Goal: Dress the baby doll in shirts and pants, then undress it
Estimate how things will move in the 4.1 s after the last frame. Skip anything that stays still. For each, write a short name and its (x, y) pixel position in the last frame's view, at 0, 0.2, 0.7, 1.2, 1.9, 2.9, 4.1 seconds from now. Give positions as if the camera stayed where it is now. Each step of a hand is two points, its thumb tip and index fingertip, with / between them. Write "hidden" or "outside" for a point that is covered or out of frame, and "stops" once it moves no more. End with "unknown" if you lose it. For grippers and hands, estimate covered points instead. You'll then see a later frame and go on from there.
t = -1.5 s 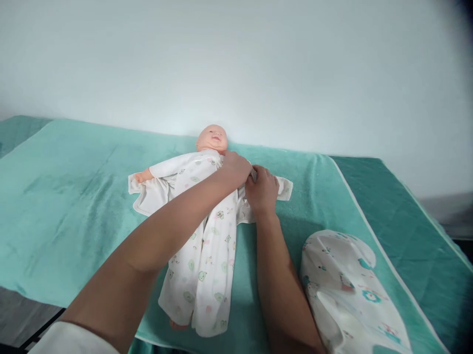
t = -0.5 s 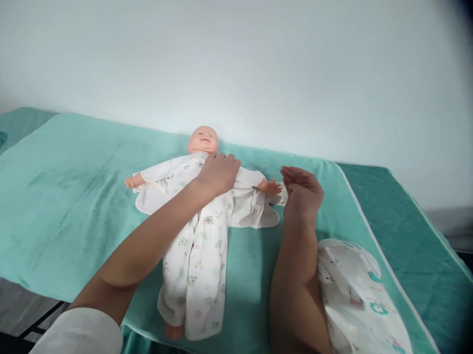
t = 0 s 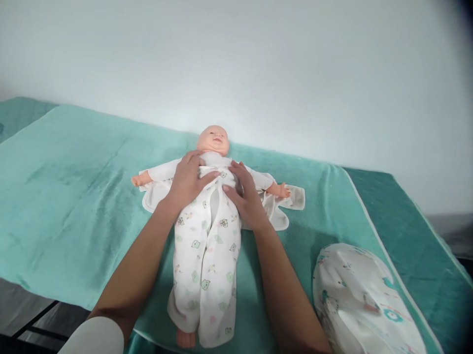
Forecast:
white pants with green print: (207, 251) (208, 255) (206, 262) (203, 275) (205, 277) (204, 282) outside
left hand: (216, 172)/(206, 170) (229, 181)/(212, 184) (204, 192)/(190, 197) (193, 222)/(179, 224) (186, 241)/(175, 249) (191, 344)/(187, 269) outside
right hand: (223, 188)/(226, 170) (214, 198)/(222, 178) (230, 194)/(251, 209) (227, 234)/(241, 237) (226, 259)/(239, 267) outside/(223, 275) unknown

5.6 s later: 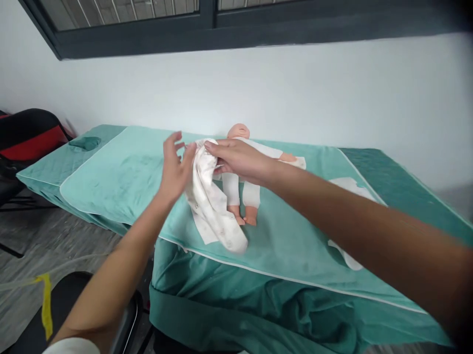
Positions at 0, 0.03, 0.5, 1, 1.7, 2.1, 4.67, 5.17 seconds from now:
baby doll: (242, 172) (242, 172) (242, 172) (238, 156) (173, 145) stops
white pants with green print: (211, 202) (211, 201) (209, 205) (209, 205) (209, 205) (209, 205) outside outside
left hand: (194, 146)/(184, 135) (197, 153)/(185, 141) (229, 187)/(225, 180) (238, 160)/(235, 161) (167, 149)/(171, 153) (175, 172)/(187, 161) outside (151, 333)/(169, 296)
right hand: (201, 142)/(207, 159) (200, 142)/(204, 158) (219, 158)/(222, 146) (236, 135)/(248, 134) unknown

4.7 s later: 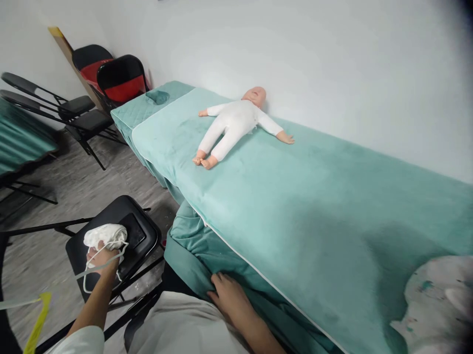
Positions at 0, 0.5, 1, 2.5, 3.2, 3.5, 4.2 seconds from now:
left hand: (114, 244)/(101, 242) (162, 259)/(181, 245) (173, 257)/(186, 253) unknown
right hand: (213, 293)/(212, 286) (223, 301)/(215, 291) (263, 314)/(255, 294) unknown

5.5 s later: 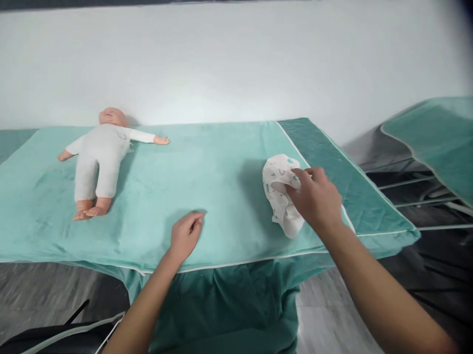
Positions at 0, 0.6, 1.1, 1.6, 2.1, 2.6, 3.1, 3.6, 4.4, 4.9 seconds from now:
baby shirt with teal print: (282, 192) (259, 178) (243, 196) (225, 197) (224, 209) (223, 207) (222, 201) (210, 201) (214, 204) (214, 205)
baby pants with teal print: hidden hidden hidden hidden (185, 163) (189, 170) (212, 155) (324, 162) (280, 183) (296, 194)
left hand: (200, 219)/(206, 217) (272, 182)/(251, 168) (219, 188)/(220, 177) (177, 190)/(175, 183) (199, 192)/(193, 184) (191, 185)/(190, 193) (172, 186)/(177, 191) (134, 193)/(141, 191) (189, 190)/(194, 181) (190, 190)/(194, 183)
right hand: (289, 182)/(291, 170) (265, 132)/(258, 136) (256, 201)/(249, 179) (266, 163)/(270, 165) (213, 195)/(211, 178) (206, 188)/(208, 170) (233, 154)/(237, 150) (339, 167)/(351, 148) (270, 181)/(272, 174) (289, 193)/(289, 182)

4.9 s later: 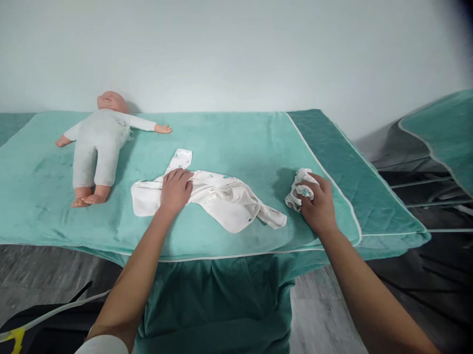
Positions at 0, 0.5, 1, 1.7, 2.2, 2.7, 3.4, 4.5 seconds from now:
baby shirt with teal print: (214, 198) (213, 199) (196, 201) (184, 209) (190, 207) (189, 197) (196, 151) (202, 162)
baby pants with teal print: (302, 190) (304, 192) (299, 195) (313, 195) (322, 193) (330, 200) stops
left hand: (190, 181)/(195, 175) (188, 178)/(192, 177) (183, 160)/(185, 162) (168, 167)/(171, 167) (170, 165)/(174, 164) (181, 124)/(187, 127) (144, 122)/(162, 112) (155, 131)/(152, 127)
right hand: (294, 188)/(294, 177) (287, 192)/(290, 178) (234, 198)/(231, 178) (310, 184)/(314, 175) (291, 190)/(304, 171) (193, 150)/(188, 139) (228, 111)/(220, 117) (261, 127)/(245, 122)

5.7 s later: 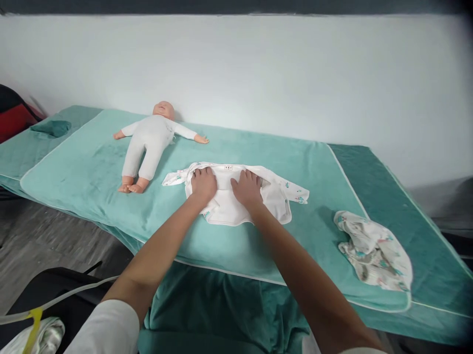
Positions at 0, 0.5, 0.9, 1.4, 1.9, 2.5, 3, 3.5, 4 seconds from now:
baby shirt with teal print: (233, 195) (236, 178) (236, 172) (236, 174) (237, 174) (237, 174) (236, 175) (237, 177) (236, 179)
left hand: (212, 176)/(208, 170) (215, 161)/(216, 151) (214, 158)/(216, 149) (217, 160)/(216, 153) (226, 174)/(224, 161) (209, 196)/(215, 190) (197, 199)/(208, 194) (183, 193)/(189, 193) (180, 198)/(186, 196)
right hand: (234, 179)/(241, 172) (240, 164)/(252, 153) (241, 162)/(251, 150) (242, 161)/(250, 154) (233, 170)/(237, 160) (236, 207)/(235, 192) (258, 202)/(251, 201) (263, 204)/(255, 209) (268, 208)/(260, 213)

